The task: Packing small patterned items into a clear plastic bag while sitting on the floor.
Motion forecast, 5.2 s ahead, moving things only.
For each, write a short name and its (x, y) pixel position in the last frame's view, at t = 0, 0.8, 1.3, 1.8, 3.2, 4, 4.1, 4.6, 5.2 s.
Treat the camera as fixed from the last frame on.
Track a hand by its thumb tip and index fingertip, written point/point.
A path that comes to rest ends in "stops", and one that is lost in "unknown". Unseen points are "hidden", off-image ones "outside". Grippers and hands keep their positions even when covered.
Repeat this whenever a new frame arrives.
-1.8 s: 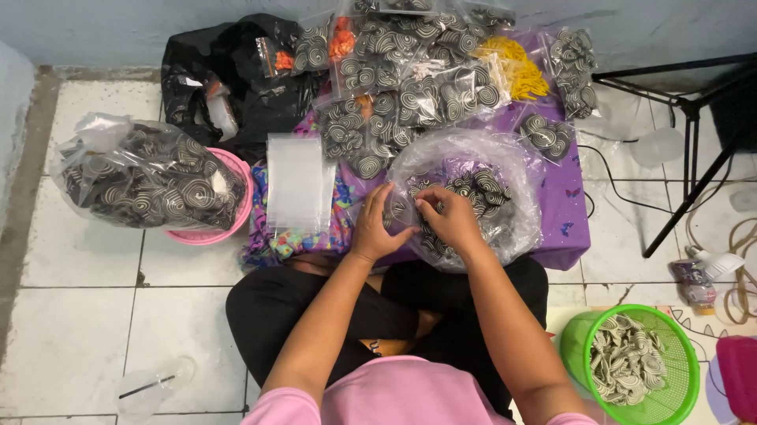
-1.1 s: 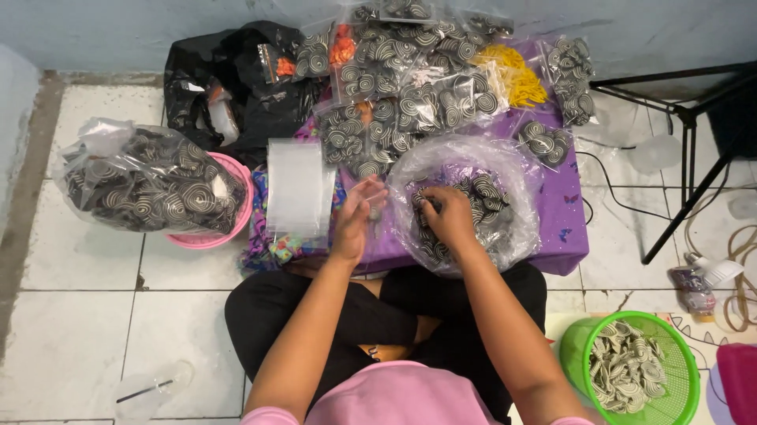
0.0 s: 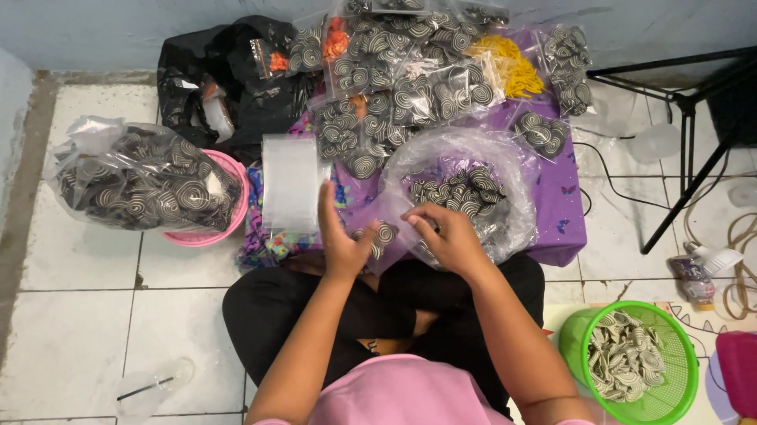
clear zip bag with spiral crackers: (382, 234) (389, 228) (367, 224) (364, 216) (365, 218) (371, 215) stops
black-and-white spiral cracker: hidden hidden hidden hidden hidden (428, 188) (427, 190) (444, 190) (418, 192)
left hand: (378, 219)/(330, 183) (384, 230)/(382, 221) (373, 224)/(370, 220) (367, 216)/(363, 210) (373, 216)/(369, 212) (371, 214)/(375, 206) stops
right hand: (408, 219)/(402, 217) (397, 254)/(386, 230) (440, 196)/(440, 189) (436, 197)/(449, 177) (443, 197)/(440, 186) (424, 195)/(423, 178) (423, 198)/(422, 178) (431, 187)/(434, 182) (424, 193)/(430, 179)

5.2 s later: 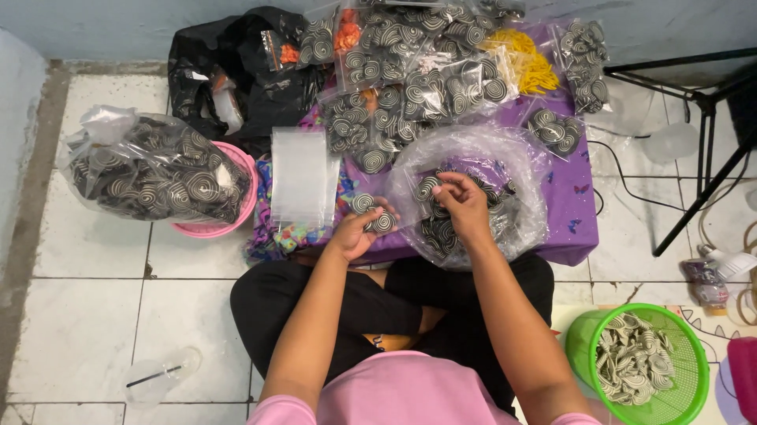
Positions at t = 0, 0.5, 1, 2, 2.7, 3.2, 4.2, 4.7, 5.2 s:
black-and-white spiral cracker: (428, 188) (401, 199) (397, 203) (382, 197) stops
black-and-white spiral cracker: hidden hidden hidden hidden hidden (460, 202) (422, 203) (410, 206) (407, 211)
right hand: (434, 189)/(441, 174) (420, 202)/(418, 200) (409, 210)/(409, 202) (400, 214)/(396, 201) (446, 204)/(447, 189) (457, 196)/(457, 195) (433, 203)/(429, 194) (435, 191)/(427, 187) (423, 205)/(421, 213)

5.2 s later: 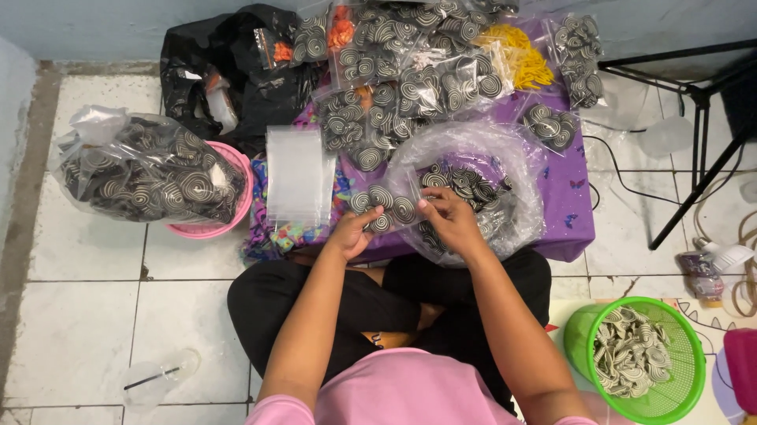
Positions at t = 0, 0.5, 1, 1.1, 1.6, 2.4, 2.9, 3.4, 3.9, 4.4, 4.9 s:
black-and-white spiral cracker: hidden hidden hidden hidden hidden (434, 185) (433, 175) (428, 176) (427, 175) (406, 188) (392, 195)
right hand: (420, 203)/(418, 211) (416, 204)/(411, 211) (413, 205)/(407, 212) (411, 202)/(406, 207) (400, 204)/(393, 198) (440, 194)/(432, 185) (440, 184)/(447, 169) (426, 187)/(433, 185) (436, 183)/(435, 185) (417, 194)/(417, 191) (418, 184)/(409, 195)

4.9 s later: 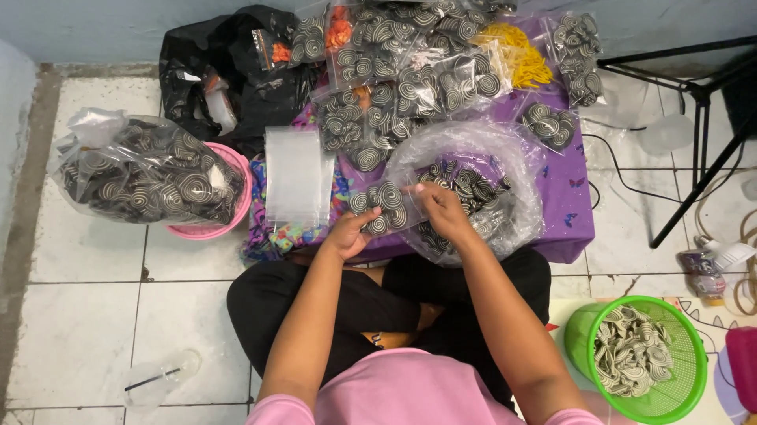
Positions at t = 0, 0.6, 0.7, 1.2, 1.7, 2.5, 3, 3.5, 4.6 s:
black-and-white spiral cracker: hidden hidden hidden hidden hidden hidden (445, 188) (438, 184) (399, 203)
right hand: (416, 184)/(408, 196) (425, 212)/(431, 186) (427, 213)/(430, 188) (423, 177)/(434, 160) (444, 174)/(443, 172) (458, 164)/(451, 159) (436, 200)/(444, 178) (450, 178)/(444, 183) (413, 201)/(414, 189)

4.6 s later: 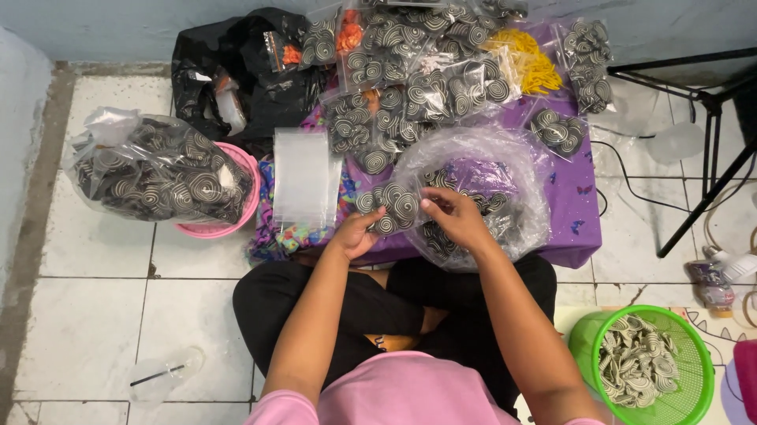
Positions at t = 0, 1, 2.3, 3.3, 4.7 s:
clear zip bag with spiral crackers: (390, 207) (394, 209) (402, 218) (404, 230) (372, 122)
black-and-white spiral cracker: (407, 205) (409, 210) (413, 223) (413, 233) hidden
left hand: (385, 210)/(390, 206) (390, 215)/(392, 203) (395, 223)/(398, 210) (359, 189)/(392, 193) (381, 236)/(377, 226)
right hand: (421, 204)/(422, 192) (424, 211)/(426, 223) (425, 202)/(430, 214) (420, 213)/(431, 233) (393, 240)/(392, 227)

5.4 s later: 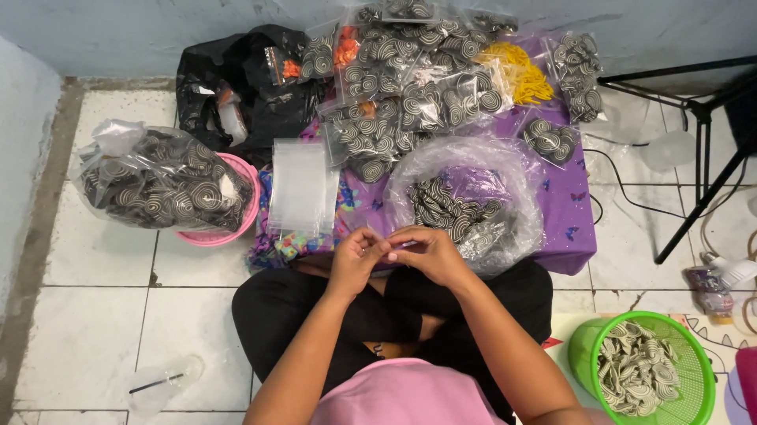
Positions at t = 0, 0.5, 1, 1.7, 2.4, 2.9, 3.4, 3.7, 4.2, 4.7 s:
empty clear zip bag: (381, 242) (375, 235) (377, 230) (389, 226) (390, 243) (387, 244) (383, 231) (387, 230) (407, 218) (415, 209)
black-and-white spiral cracker: hidden hidden hidden hidden hidden hidden (445, 193) (452, 191) (459, 179) (456, 187)
left hand: (388, 241)/(381, 242) (388, 239)/(383, 238) (392, 236)/(389, 240) (413, 272)/(404, 197) (421, 270)/(401, 222) (423, 277)/(398, 213) (416, 256)/(385, 201) (413, 247)/(385, 194) (438, 234)/(401, 187) (440, 228)/(409, 183)
right hand: (385, 259)/(385, 242) (387, 252)/(384, 236) (395, 240)/(388, 228) (394, 235)/(389, 218) (436, 215)/(428, 205) (423, 214)/(422, 186) (441, 206)/(443, 176) (446, 199)/(447, 171) (445, 184)/(458, 162) (445, 184)/(447, 177)

